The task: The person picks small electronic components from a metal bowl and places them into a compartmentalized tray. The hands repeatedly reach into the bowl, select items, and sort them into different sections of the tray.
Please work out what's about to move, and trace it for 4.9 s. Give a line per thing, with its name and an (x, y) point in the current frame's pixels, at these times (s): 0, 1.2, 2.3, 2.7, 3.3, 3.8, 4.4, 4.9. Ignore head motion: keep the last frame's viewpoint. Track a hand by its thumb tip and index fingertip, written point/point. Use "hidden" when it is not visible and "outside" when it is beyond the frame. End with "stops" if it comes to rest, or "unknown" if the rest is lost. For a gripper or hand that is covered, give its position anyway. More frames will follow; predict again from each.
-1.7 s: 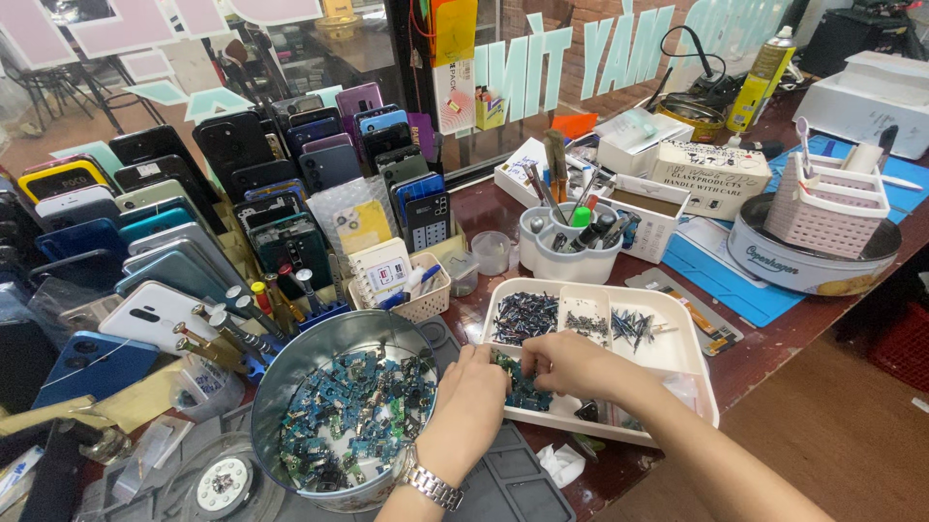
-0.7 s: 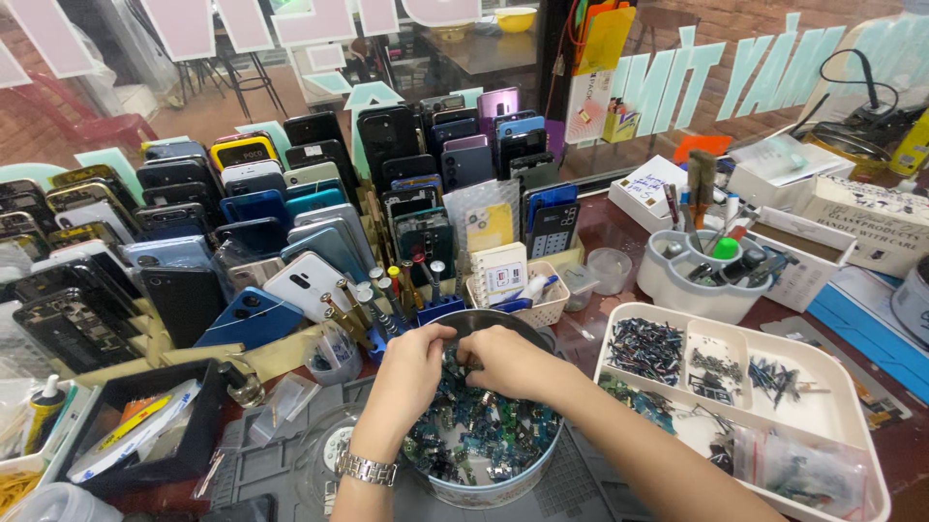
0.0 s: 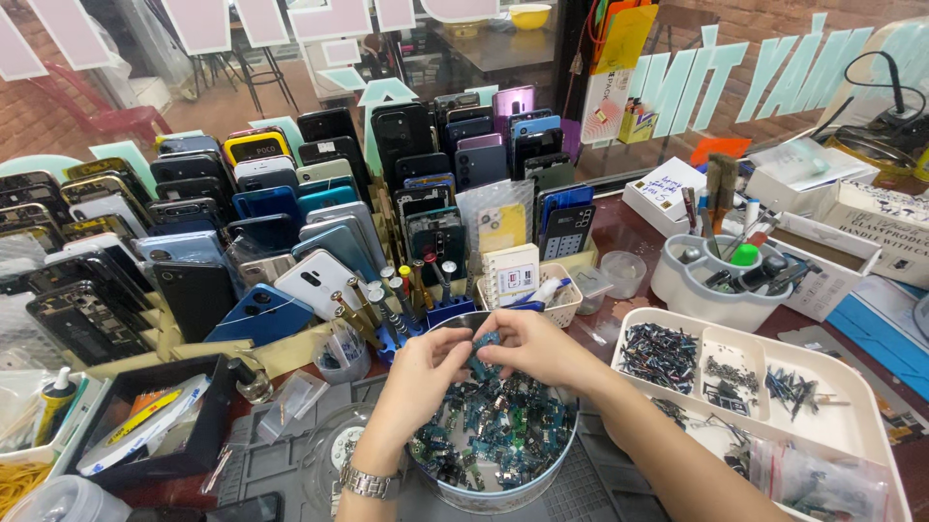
small teal circuit board: (486, 342) (488, 344) (615, 398) hidden hidden hidden hidden hidden
small blue circuit board: (485, 365) (512, 334) (638, 341) (685, 393) (678, 404) hidden hidden hidden
left hand: (468, 344)/(472, 334) (482, 356)/(485, 351) (611, 377)/(609, 374) (682, 417)/(678, 412) (666, 424)/(665, 419) (660, 402)/(661, 392) (487, 401)/(486, 379) (479, 418)/(472, 390)
right hand: (479, 354)/(477, 345) (495, 347)/(493, 340) (635, 354)/(630, 344) (690, 409)/(677, 390) (693, 397)/(683, 394) (665, 369)/(652, 365) (509, 405)/(505, 384) (508, 400)/(490, 369)

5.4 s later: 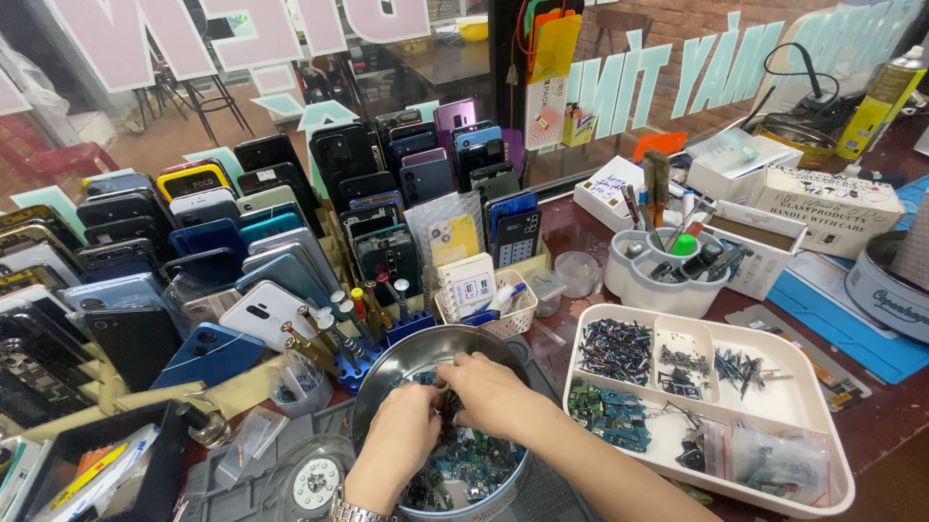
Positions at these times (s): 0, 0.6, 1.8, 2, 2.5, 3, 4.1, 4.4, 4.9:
teal circuit board with metal connector: (444, 405) (436, 358) (435, 363) (430, 363) (435, 364) (605, 366) (614, 394) (614, 392) (625, 388)
small dark teal circuit board: (454, 378) (457, 352) (477, 305) (459, 336) (496, 316) (632, 357) (634, 387) (635, 390) hidden
left hand: (433, 418)/(441, 405) (435, 367)/(436, 353) (426, 369)/(423, 359) (424, 369)/(421, 359) (429, 368)/(428, 348) (616, 387)/(605, 359) (618, 402)/(614, 387) (617, 401)/(613, 386) (623, 404)/(616, 380)
right hand: (466, 423)/(444, 386) (445, 381)/(454, 374) (475, 325)/(477, 324) (458, 354)/(465, 357) (495, 334)/(504, 333) (646, 380)/(647, 352) (654, 407)/(637, 387) (649, 390)/(638, 379) (647, 397)/(632, 377)

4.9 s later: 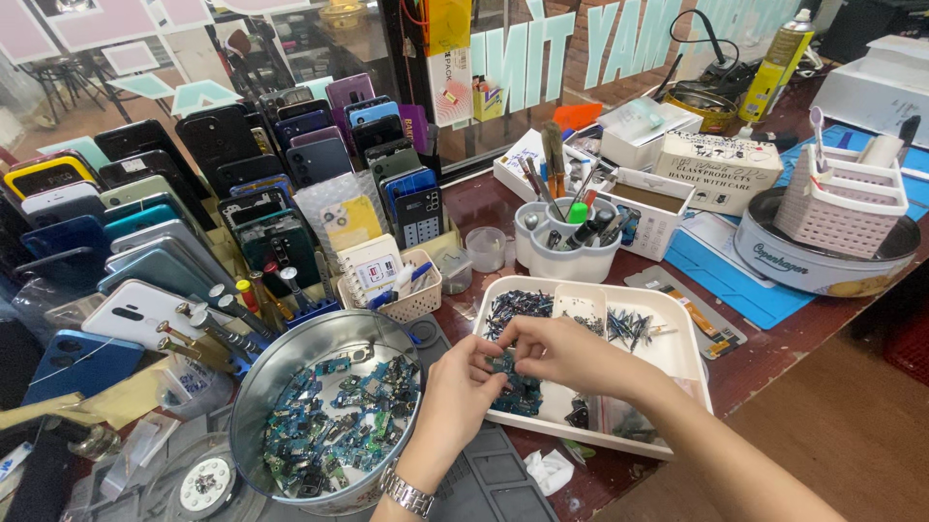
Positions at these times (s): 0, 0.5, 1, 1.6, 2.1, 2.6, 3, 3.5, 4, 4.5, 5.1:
teal circuit board with metal connector: (502, 362) (510, 380) hidden hidden hidden hidden hidden hidden hidden hidden hidden
small blue circuit board: hidden hidden hidden hidden hidden (287, 350) (284, 347) (303, 342) (445, 336) (539, 375) (548, 383)
left hand: (501, 379)/(496, 356) (497, 390)/(502, 383) (352, 348)/(369, 334) (309, 372)/(320, 364) (320, 381)/(316, 346) (295, 362)/(290, 332) (285, 353)/(289, 333) (291, 351)/(296, 332) (450, 353)/(436, 310) (522, 375)/(532, 367) (530, 377)/(539, 368)
right hand: (520, 369)/(508, 352) (532, 382)/(526, 368) (432, 344)/(435, 336) (362, 397)/(350, 374) (319, 366)/(333, 349) (341, 414)/(323, 379) (339, 375)/(334, 370) (316, 346)/(314, 327) (453, 341)/(443, 315) (561, 376)/(554, 364) (572, 379)/(569, 375)

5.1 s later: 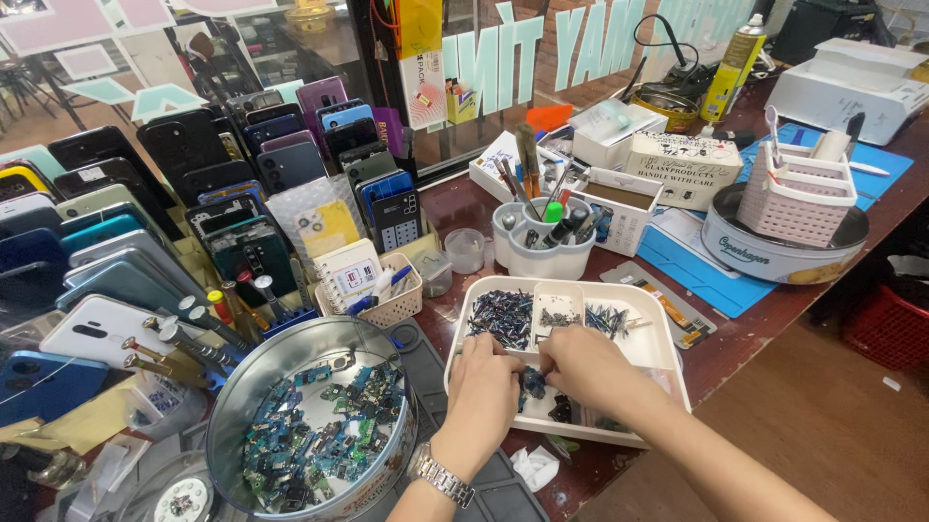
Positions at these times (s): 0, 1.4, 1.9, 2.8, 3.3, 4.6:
small dark green circuit board: hidden hidden hidden (280, 370) (282, 365) (332, 353)
left hand: (513, 376)/(522, 367) (268, 381)/(282, 370) (266, 377)/(278, 364) (260, 367)/(276, 353) (270, 370)/(282, 353) (329, 372)/(316, 339)
right hand: (554, 375)/(551, 372) (328, 464)/(309, 429) (332, 450)/(326, 432) (286, 377)/(291, 353) (286, 370)/(284, 350) (347, 364)/(339, 350)

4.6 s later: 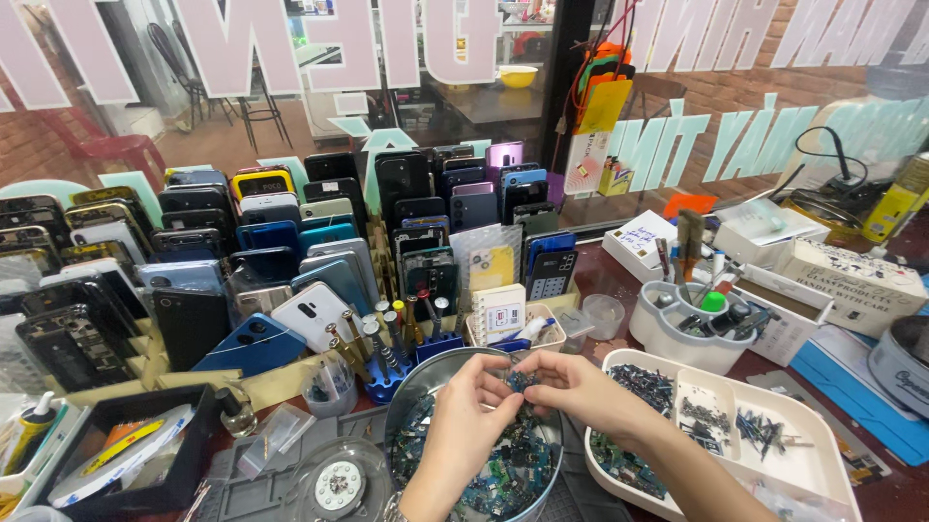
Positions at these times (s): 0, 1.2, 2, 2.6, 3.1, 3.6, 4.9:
small dark green circuit board: (517, 381) (690, 458) hidden hidden hidden hidden hidden
small dark circuit board: hidden hidden hidden hidden hidden (463, 402) (481, 377)
left hand: (520, 398)/(508, 366) (669, 447)/(685, 450) (586, 402)/(589, 392) (459, 401)/(463, 392) (469, 412)/(471, 398) (461, 397)/(458, 393) (465, 366)/(469, 350)
right hand: (527, 395)/(514, 380) (711, 462)/(702, 450) (606, 409)/(609, 398) (495, 436)/(483, 417) (482, 413)/(482, 398) (513, 425)/(507, 413) (489, 386)/(488, 374)

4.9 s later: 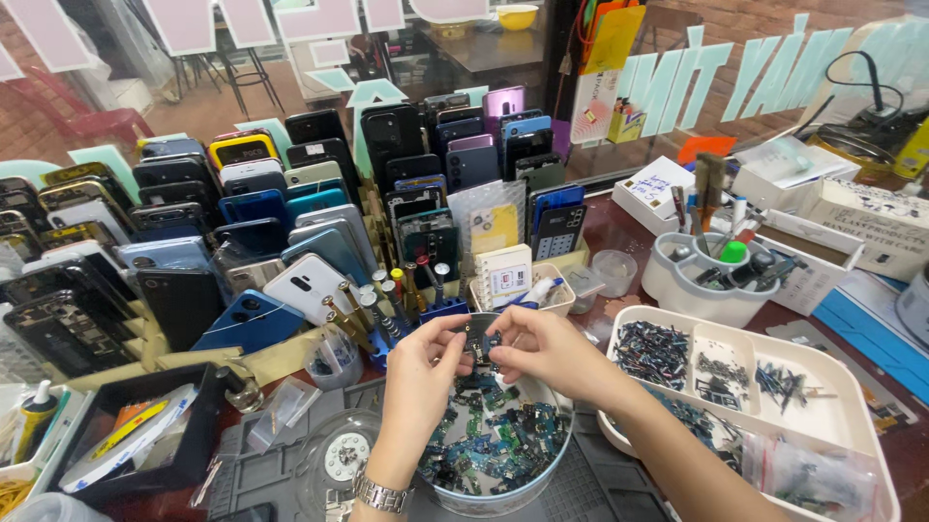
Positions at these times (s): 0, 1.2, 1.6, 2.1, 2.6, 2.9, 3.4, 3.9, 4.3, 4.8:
small dark circuit board: (482, 345) (698, 411) (698, 419) hidden hidden hidden hidden hidden hidden hidden
blue circuit board with charging port: hidden hidden hidden hidden hidden hidden (481, 361) (482, 343) (497, 352) (623, 359)
left hand: (465, 335)/(469, 317) (684, 409)/(688, 404) (672, 424)/(693, 426) (580, 362)/(595, 353) (462, 355)/(470, 348) (455, 355)/(463, 347) (465, 353)/(474, 347) (458, 344)/(465, 342) (482, 357)/(487, 344) (616, 364)/(614, 339)
right hand: (492, 355)/(490, 342) (704, 435)/(698, 404) (720, 439)/(719, 431) (609, 373)/(616, 360) (499, 379)/(493, 370) (487, 385)/(487, 362) (488, 369)/(495, 355) (503, 352)/(503, 333) (512, 358)/(499, 335) (636, 376)/(632, 365)

